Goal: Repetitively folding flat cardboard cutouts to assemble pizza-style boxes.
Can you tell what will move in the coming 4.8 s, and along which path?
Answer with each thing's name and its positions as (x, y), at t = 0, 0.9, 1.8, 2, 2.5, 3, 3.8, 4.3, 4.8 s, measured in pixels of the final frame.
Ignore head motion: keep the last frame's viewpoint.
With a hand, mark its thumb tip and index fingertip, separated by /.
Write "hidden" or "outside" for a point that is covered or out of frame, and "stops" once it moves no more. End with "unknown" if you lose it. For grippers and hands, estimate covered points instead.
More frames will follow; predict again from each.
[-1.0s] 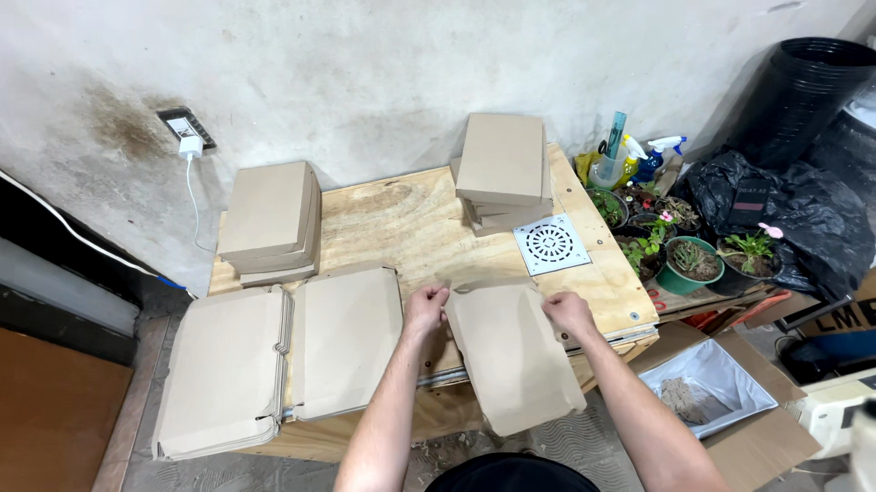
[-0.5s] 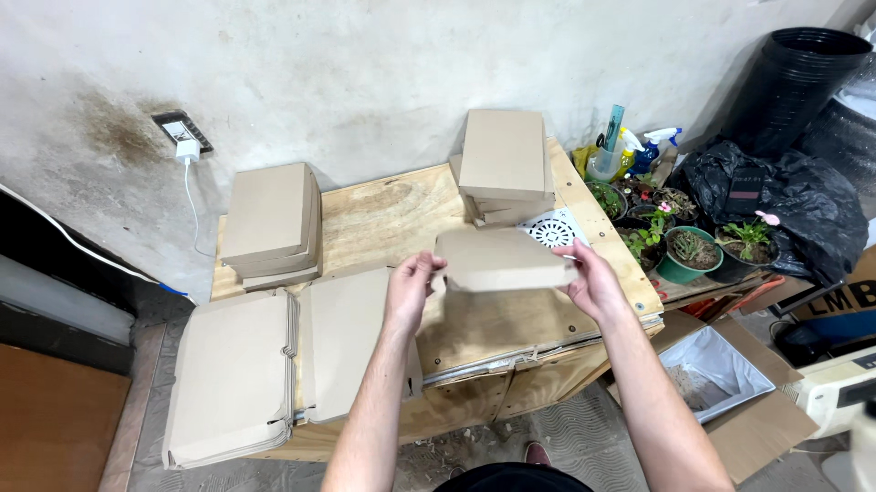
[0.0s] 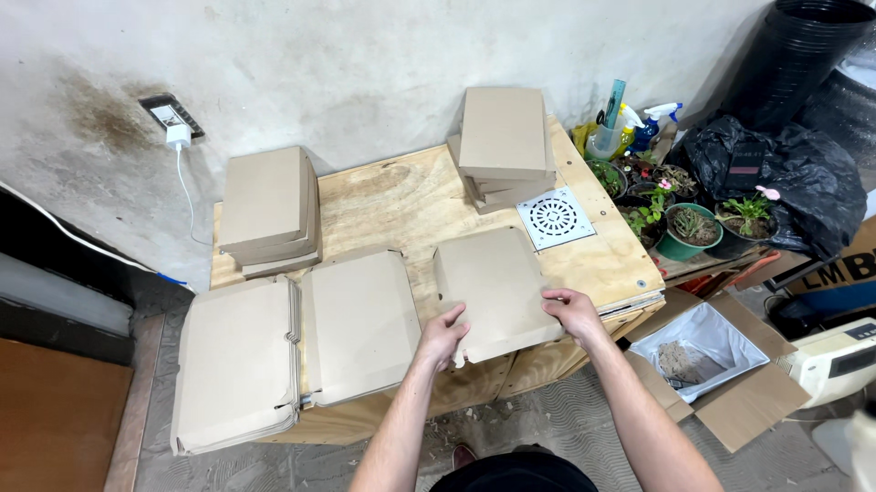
flat cardboard box cutout: (495, 294) (504, 317) (360, 313) (285, 331) (249, 349) (252, 349) (258, 350) (255, 348) (250, 358)
left hand: (469, 324)/(461, 303) (503, 369)/(479, 334) (330, 362)/(315, 334) (252, 381)/(236, 356) (212, 388)/(191, 364) (216, 367)/(202, 363) (233, 357)/(219, 359) (226, 360)/(189, 363) (256, 352)/(236, 332)
right hand: (542, 308)/(543, 292) (551, 345)/(551, 317) (404, 345)/(407, 317) (329, 364)/(332, 338) (272, 383)/(289, 360) (256, 367)/(286, 334) (245, 352)/(295, 350) (268, 349)/(301, 347) (271, 375)/(273, 374)

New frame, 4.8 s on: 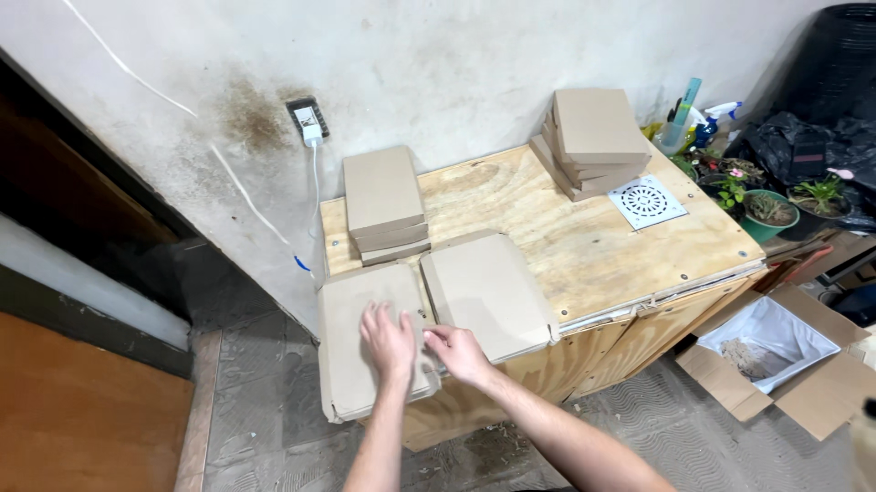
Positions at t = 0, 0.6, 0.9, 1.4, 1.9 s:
left hand: (400, 321)/(381, 304) (598, 307)/(577, 312) (619, 307)/(609, 320) (654, 311)/(656, 321) (647, 274)/(614, 239)
right hand: (426, 338)/(421, 339) (579, 319)/(591, 317) (672, 348)/(637, 328) (660, 293)/(650, 288) (629, 299)/(624, 265)

